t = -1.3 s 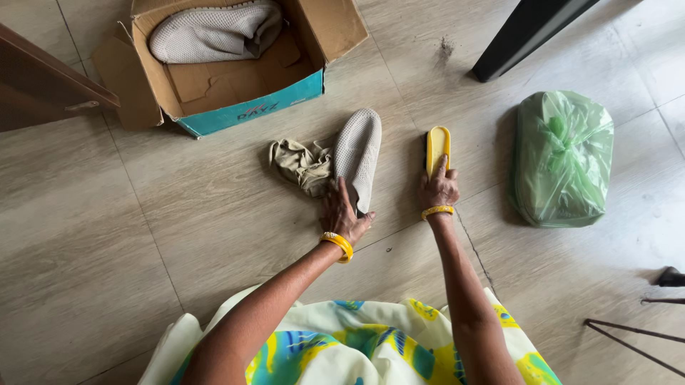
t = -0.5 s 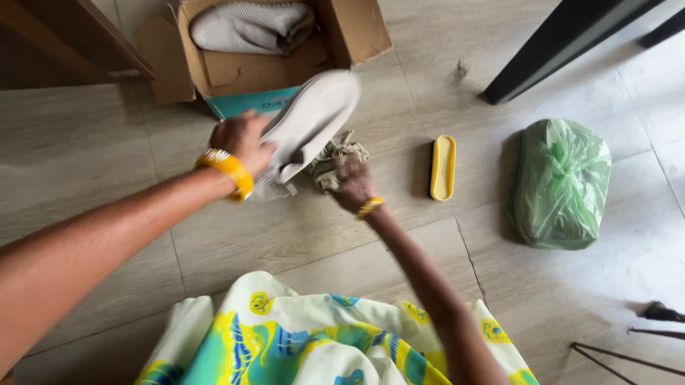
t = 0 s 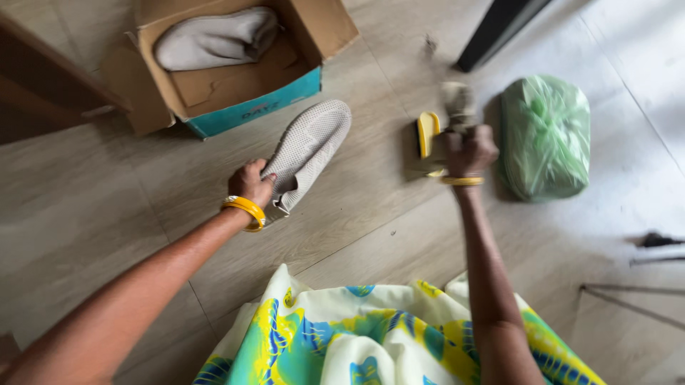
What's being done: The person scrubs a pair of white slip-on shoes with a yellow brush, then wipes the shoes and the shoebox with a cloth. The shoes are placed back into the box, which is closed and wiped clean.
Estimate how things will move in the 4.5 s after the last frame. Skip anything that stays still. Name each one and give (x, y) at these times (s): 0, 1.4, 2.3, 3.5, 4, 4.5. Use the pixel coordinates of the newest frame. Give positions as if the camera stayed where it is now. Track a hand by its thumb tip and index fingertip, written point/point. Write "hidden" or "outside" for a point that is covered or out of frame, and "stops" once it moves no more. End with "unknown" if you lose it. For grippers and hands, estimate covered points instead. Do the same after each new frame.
white knit slip-on shoe: (305, 155) (331, 145) (324, 151) stops
yellow scrub brush: (429, 141) (315, 169) (334, 140) (378, 111) (369, 99) (387, 106)
crumpled olive cloth: (458, 118) (471, 178) stops
left hand: (274, 175)/(266, 169) (317, 194)/(286, 152) (318, 190)/(287, 152) (320, 186)/(286, 148) (321, 185)/(278, 144) (320, 186)/(279, 144)
right hand: (457, 129)/(465, 134) (321, 181)/(317, 158) (343, 155)/(337, 131) (380, 122)/(375, 115) (366, 121)/(368, 105) (367, 127)/(372, 108)

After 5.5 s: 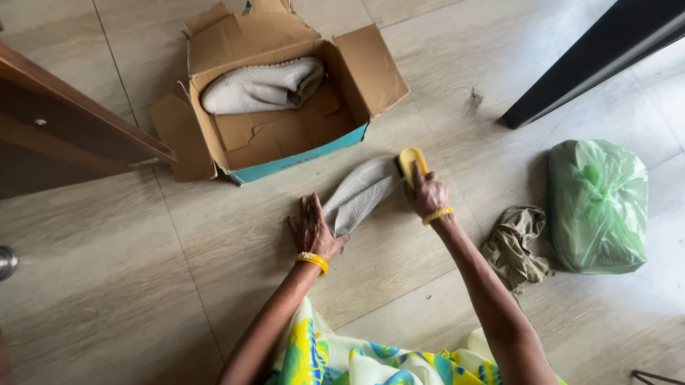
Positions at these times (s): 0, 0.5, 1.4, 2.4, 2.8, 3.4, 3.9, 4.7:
white knit slip-on shoe: (360, 195) (361, 191) (359, 192) (358, 193) (369, 183) (353, 193) (361, 197) (361, 201)
yellow scrub brush: (413, 171) (412, 162) (386, 178) (389, 176) (344, 196) (389, 163) (386, 182) (402, 176)
left hand: (351, 235)/(314, 190) (351, 233)/(313, 189) (350, 236)/(312, 190) (350, 235)/(314, 191) (349, 232)/(313, 190) (347, 231)/(312, 185) (329, 226)/(330, 207) (370, 238)/(378, 225)
right hand: (405, 187)/(412, 166) (403, 184)/(411, 159) (384, 199)/(392, 178) (382, 200)/(386, 175) (365, 208)/(361, 186) (379, 186)/(386, 161) (376, 195)/(388, 170) (391, 188)/(407, 168)

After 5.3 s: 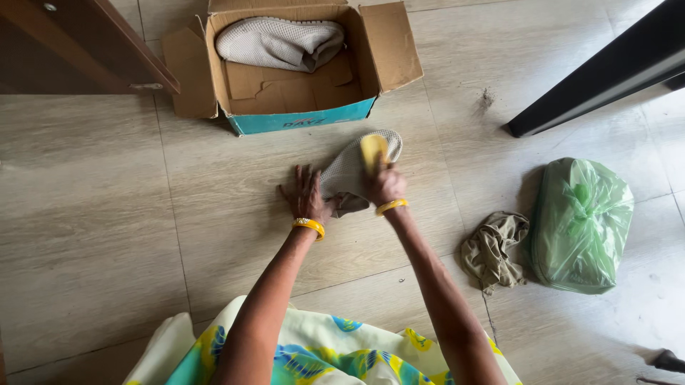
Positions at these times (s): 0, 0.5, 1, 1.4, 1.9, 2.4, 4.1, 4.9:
white knit slip-on shoe: (351, 173) (353, 173) (360, 170) (359, 172) (356, 169) (356, 168) (365, 159) (340, 174)
yellow scrub brush: (375, 157) (388, 140) (424, 135) (423, 147) (417, 139) (407, 133) (339, 176) (390, 160)
left hand: (341, 199)/(316, 169) (340, 203)/(317, 178) (336, 198)/(317, 175) (335, 197)/(317, 175) (332, 193)/(315, 172) (327, 192)/(316, 173) (331, 189)/(317, 167) (354, 199)/(307, 182)
right hand: (360, 178)/(376, 155) (378, 162)/(391, 139) (389, 163)/(396, 141) (404, 162)/(417, 142) (401, 159)/(414, 140) (394, 149)/(410, 126) (374, 173)/(367, 160) (381, 172)/(402, 153)

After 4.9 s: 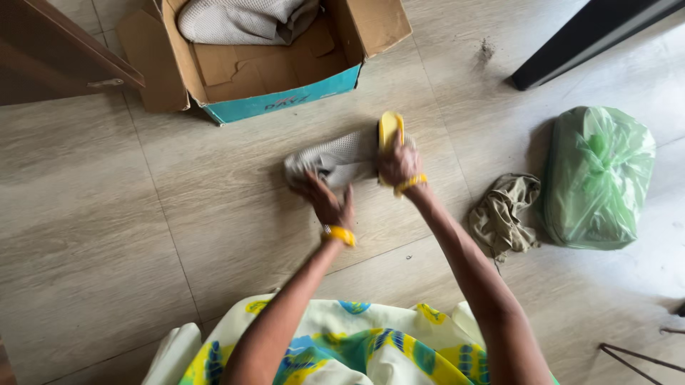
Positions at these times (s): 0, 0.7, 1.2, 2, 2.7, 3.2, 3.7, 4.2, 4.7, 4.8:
white knit slip-on shoe: (337, 159) (367, 184) (370, 176) (365, 187) (366, 177) (366, 166) (365, 157) (377, 163) (378, 165) (368, 182)
yellow scrub brush: (391, 138) (352, 191) (345, 183) (403, 110) (373, 210) (372, 198) (376, 188) (347, 169) (355, 159) (373, 132)
left hand: (353, 185)/(303, 170) (358, 219)/(334, 177) (351, 200)/(341, 172) (355, 198)/(344, 167) (345, 192)/(340, 165) (342, 188)/(341, 161) (344, 180)/(340, 156) (351, 184)/(345, 157) stops
right hand: (382, 152)/(403, 129) (355, 211)/(360, 183) (361, 196)/(356, 172) (388, 137)/(407, 114) (381, 220)/(383, 196) (378, 220)/(380, 192) (378, 209)/(385, 183) (366, 184)/(363, 160) (360, 176)/(362, 151) (386, 144)/(380, 123)

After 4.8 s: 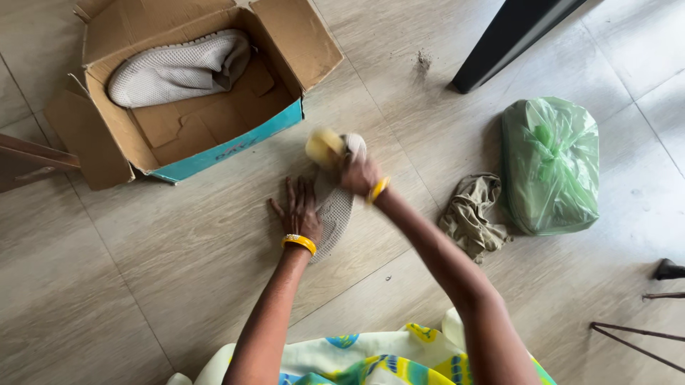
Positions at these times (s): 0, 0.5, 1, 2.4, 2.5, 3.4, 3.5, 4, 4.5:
white knit slip-on shoe: (334, 200) (333, 196) (333, 196) (319, 227) (334, 244) (347, 242) (347, 245) (244, 252) (206, 297)
yellow scrub brush: (327, 151) (346, 153) (348, 164) (377, 122) (315, 156) (401, 178) (402, 183) (387, 180) (298, 215)
left hand: (318, 210)/(310, 180) (310, 206)/(315, 173) (310, 206)/(318, 174) (288, 226)/(299, 212) (309, 239)/(319, 223) (326, 229)/(332, 222) (325, 228)/(329, 223) (228, 201)/(235, 201) (200, 237)/(195, 236)
right hand: (342, 160)/(333, 141) (345, 169)/(353, 142) (344, 180)/(356, 155) (376, 144)/(381, 121) (329, 169)/(329, 151) (397, 194)/(410, 169) (397, 202)/(412, 177) (381, 196)/(395, 171) (296, 235)/(302, 204)

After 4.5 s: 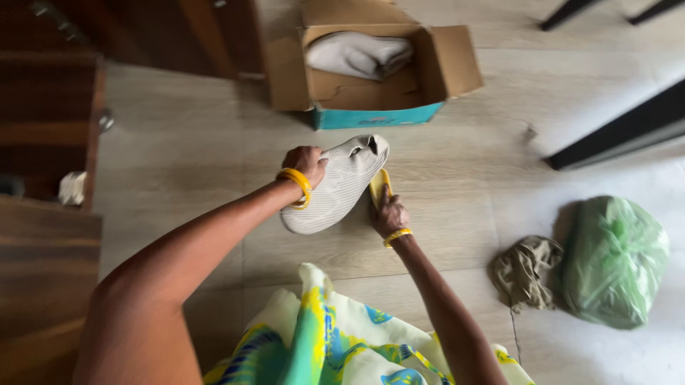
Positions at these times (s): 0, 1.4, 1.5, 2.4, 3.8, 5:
white knit slip-on shoe: (338, 184) (269, 140) (278, 138) (295, 126) stops
white knit slip-on shoe: (359, 55) (359, 55) (359, 55) (359, 55) (411, 117) (401, 185)
yellow scrub brush: (381, 192) (358, 183) (372, 179) (452, 204) (465, 203) (460, 194)
teal cardboard shoebox: (372, 78) (372, 78) (372, 78) (385, 93) (398, 142) (398, 142)
left hand: (329, 158)/(322, 157) (257, 145)/(233, 135) (276, 149)/(247, 125) (376, 172)/(384, 137) (393, 109)/(402, 94) (391, 192)/(384, 164)
right hand: (372, 208)/(389, 185) (348, 199)/(366, 176) (361, 194)/(379, 173) (445, 202)/(460, 203) (451, 201)/(478, 198) (445, 196)/(469, 194)

